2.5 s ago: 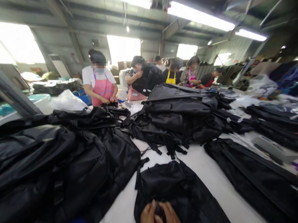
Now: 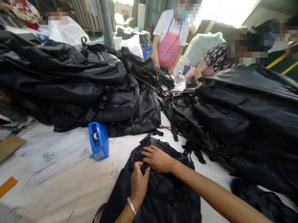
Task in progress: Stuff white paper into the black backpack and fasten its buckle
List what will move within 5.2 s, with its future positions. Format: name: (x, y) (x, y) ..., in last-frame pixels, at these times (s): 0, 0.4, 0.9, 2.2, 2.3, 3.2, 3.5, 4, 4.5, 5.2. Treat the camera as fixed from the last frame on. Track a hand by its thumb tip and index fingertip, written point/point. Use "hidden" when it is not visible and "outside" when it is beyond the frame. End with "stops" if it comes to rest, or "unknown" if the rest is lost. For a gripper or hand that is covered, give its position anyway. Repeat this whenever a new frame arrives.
black backpack: (156, 189) (157, 188) (156, 187) (157, 185) (159, 182) (161, 182) (161, 184) stops
white paper sheet: hidden hidden hidden hidden hidden hidden hidden (61, 157) (64, 163) (71, 173)
left hand: (149, 168)/(143, 165) (146, 169)/(144, 165) (146, 168)/(141, 165) (148, 166)/(143, 160) (150, 167)/(147, 162) (143, 215)/(149, 198) (79, 190)/(86, 187) (66, 170)/(72, 169) (70, 178)/(71, 170) (76, 200)/(86, 184)
right hand: (151, 166)/(143, 162) (152, 168)/(146, 164) (150, 168)/(145, 164) (162, 141)/(157, 133) (170, 133)/(169, 128) (147, 171)/(149, 164) (138, 197)/(140, 181) stops

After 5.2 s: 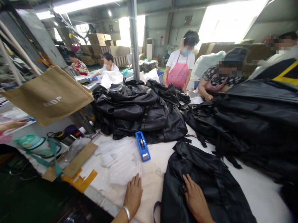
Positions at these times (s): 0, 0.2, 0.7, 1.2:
white paper sheet: (129, 168) (133, 166) (144, 156) (141, 166)
left hand: (137, 189)/(141, 178) (139, 193)/(143, 182) (140, 162)/(131, 152) (138, 157)/(140, 156)
right hand: (187, 189)/(184, 177) (186, 189)/(184, 177) (177, 178)/(179, 161) unknown

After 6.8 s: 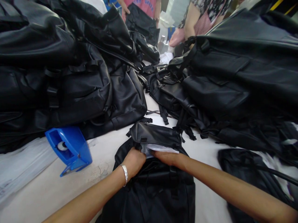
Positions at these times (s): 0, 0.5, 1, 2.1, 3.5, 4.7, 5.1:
black backpack: (154, 181) (153, 181) (153, 181) (155, 183) (155, 186) (157, 188) (158, 189)
white paper sheet: (156, 149) (155, 153) (154, 158) (159, 157) (155, 164) (154, 165) (156, 169)

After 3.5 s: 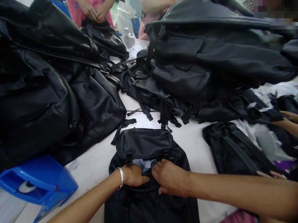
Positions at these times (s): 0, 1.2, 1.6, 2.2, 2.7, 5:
black backpack: (150, 187) (153, 188) (154, 189) (153, 188) (155, 189) (154, 192)
white paper sheet: (147, 165) (145, 166) (148, 169) (150, 172) (145, 167) (145, 174)
left hand: (152, 179)/(138, 178) (133, 160)/(139, 161) unknown
right hand: (157, 194)/(155, 174) (163, 197)/(162, 188) (167, 204)/(153, 191) (166, 204)/(151, 193) (166, 203)/(161, 192) (165, 196)/(156, 175)

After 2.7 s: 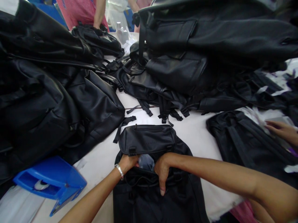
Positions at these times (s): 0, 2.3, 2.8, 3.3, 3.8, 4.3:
black backpack: (157, 183) (157, 186) (154, 190) (155, 192) (156, 187) (154, 188)
white paper sheet: (146, 162) (146, 169) (146, 171) (146, 172) (146, 167) (132, 165)
left hand: (141, 153)/(141, 161) (147, 178)/(140, 180) unknown
right hand: (168, 196)/(164, 185) (166, 190)/(158, 170) (165, 184)/(166, 175) (166, 189)/(167, 180) (164, 187)/(157, 170) (135, 170)/(136, 174)

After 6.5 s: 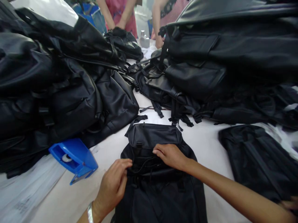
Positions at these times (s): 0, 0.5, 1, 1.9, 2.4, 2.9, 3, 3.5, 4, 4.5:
black backpack: (159, 180) (157, 183) (156, 189) (157, 187) (159, 174) (157, 182) (157, 185) (155, 179) (157, 177) (158, 174)
left hand: (127, 172)/(134, 164) (138, 157)/(138, 157) (139, 152)/(141, 150) (143, 170)/(142, 169) (141, 170)/(145, 170) (139, 164)/(142, 168) (140, 164)/(143, 168) (140, 162)/(143, 167) (140, 160)/(141, 158) (143, 161)/(141, 153)
right hand: (154, 151)/(155, 153) (140, 141)/(137, 145) (146, 156)/(147, 152) (149, 161)/(152, 161) (146, 159)/(148, 157) (146, 155)/(146, 157) (146, 156)/(147, 156) (145, 153)/(146, 155) stops

